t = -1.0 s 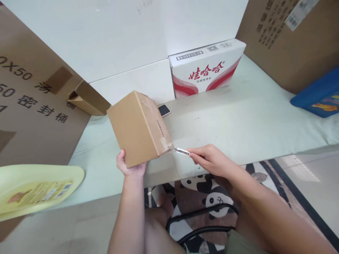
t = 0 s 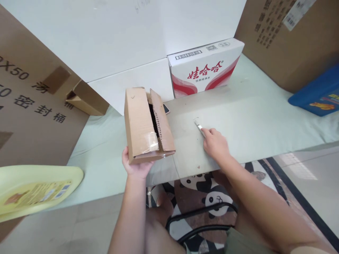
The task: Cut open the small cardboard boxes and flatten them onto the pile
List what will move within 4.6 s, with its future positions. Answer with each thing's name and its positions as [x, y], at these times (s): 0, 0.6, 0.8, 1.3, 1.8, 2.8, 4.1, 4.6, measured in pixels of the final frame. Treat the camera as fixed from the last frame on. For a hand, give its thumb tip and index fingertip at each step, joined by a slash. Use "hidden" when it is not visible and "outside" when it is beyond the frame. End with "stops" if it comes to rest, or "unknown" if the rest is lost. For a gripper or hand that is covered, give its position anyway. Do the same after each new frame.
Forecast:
small brown cardboard box: [148, 126] [152, 131] [154, 132] [160, 130] [164, 131] [167, 133] [172, 137] [173, 138]
silver utility knife: [201, 131] [210, 127] stops
left hand: [127, 143]/[139, 134] [127, 149]/[137, 145] [129, 149]/[137, 145] [132, 147]/[141, 142] [135, 146]/[144, 142] [137, 146]/[144, 144] [143, 148]/[150, 147] [144, 148]/[150, 147]
right hand: [207, 139]/[202, 130] [184, 135]/[182, 128] [189, 129]/[187, 117] [191, 141]/[186, 122] [191, 145]/[180, 132] [197, 138]/[193, 140] [193, 140]/[190, 144] [193, 145]/[191, 150]

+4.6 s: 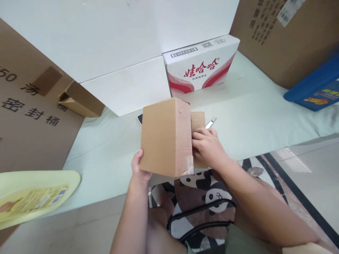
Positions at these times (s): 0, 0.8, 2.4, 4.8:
small brown cardboard box: [171, 138] [162, 131] [162, 137] hidden
left hand: [142, 149]/[148, 148] [135, 147]/[143, 143] [146, 150]/[145, 147] unknown
right hand: [191, 144]/[189, 149] [185, 148]/[179, 141] [185, 156]/[186, 127] [209, 123]/[200, 129]

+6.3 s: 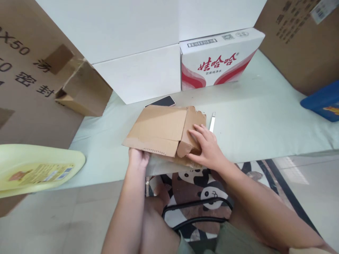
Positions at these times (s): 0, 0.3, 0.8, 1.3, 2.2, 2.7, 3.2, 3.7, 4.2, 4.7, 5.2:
small brown cardboard box: [165, 133] [170, 128] [171, 127] [169, 124] [160, 126] [156, 124] [183, 125] [337, 90] [259, 63] stops
small brown cardboard box: [84, 90] [84, 90] [84, 90] [84, 90] [84, 90] [84, 90] [84, 90] [84, 90] [84, 90] [84, 90] [66, 124]
left hand: [139, 132]/[142, 129] [150, 136]/[150, 133] [150, 135]/[151, 131] [148, 134]/[151, 131] [138, 139]/[137, 126] [137, 134]/[140, 128] [144, 136]/[146, 135] [151, 137]/[153, 139] [145, 135]/[147, 138] [85, 158]/[86, 163] [78, 163]/[76, 170]
right hand: [187, 154]/[187, 132] [192, 144]/[195, 125] [196, 143]/[195, 127] [199, 137]/[203, 120] [195, 147]/[187, 137] [200, 133]/[198, 124] [203, 143]/[204, 140] [317, 112]/[328, 121] [258, 95]/[259, 95] [94, 142]/[91, 141] [71, 135]/[78, 138]

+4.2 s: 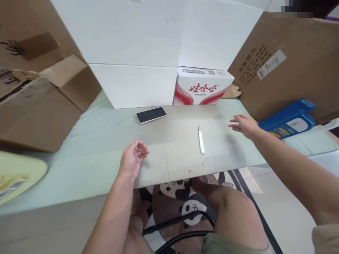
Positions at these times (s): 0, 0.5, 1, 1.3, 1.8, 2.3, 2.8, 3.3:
small brown cardboard box: [37, 116] [37, 116] [48, 118] [106, 140] [161, 150] [157, 153] [165, 150] [164, 158]
left hand: [140, 142]/[141, 145] [60, 166]/[61, 172] [46, 172]/[44, 181] outside/[1, 195] [133, 145]/[128, 132] [133, 148]/[115, 126] [126, 143]/[128, 139] [139, 143]/[139, 132]
right hand: [233, 117]/[233, 118] [78, 146]/[73, 144] [44, 136]/[51, 140] [104, 170]/[127, 171] [187, 160]/[180, 167] [183, 159]/[181, 159] [184, 151]/[186, 151] [197, 169]/[183, 165]

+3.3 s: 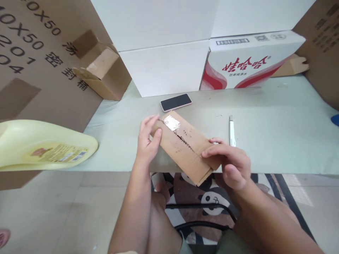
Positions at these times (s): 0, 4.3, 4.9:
small brown cardboard box: [185, 147] [191, 129] [181, 126]
left hand: [161, 130]/[161, 118] [192, 151]/[180, 121] [172, 145]/[178, 146]
right hand: [227, 166]/[208, 158] [201, 154]/[204, 126] [211, 141]/[209, 129]

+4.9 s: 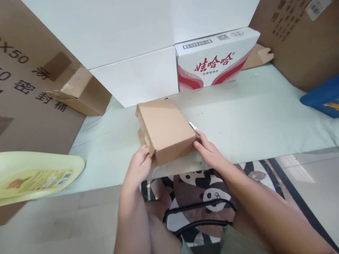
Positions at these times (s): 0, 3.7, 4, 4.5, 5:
small brown cardboard box: [165, 131] [167, 150] [160, 139] [235, 134] [312, 39]
left hand: [154, 152]/[162, 152] [125, 142]/[131, 143] [111, 144]/[121, 140] [130, 144]/[134, 138] [137, 139]/[140, 138]
right hand: [193, 141]/[191, 129] [215, 123]/[207, 125] [203, 132]/[201, 127] [271, 150]/[274, 154] [313, 60]/[328, 65]

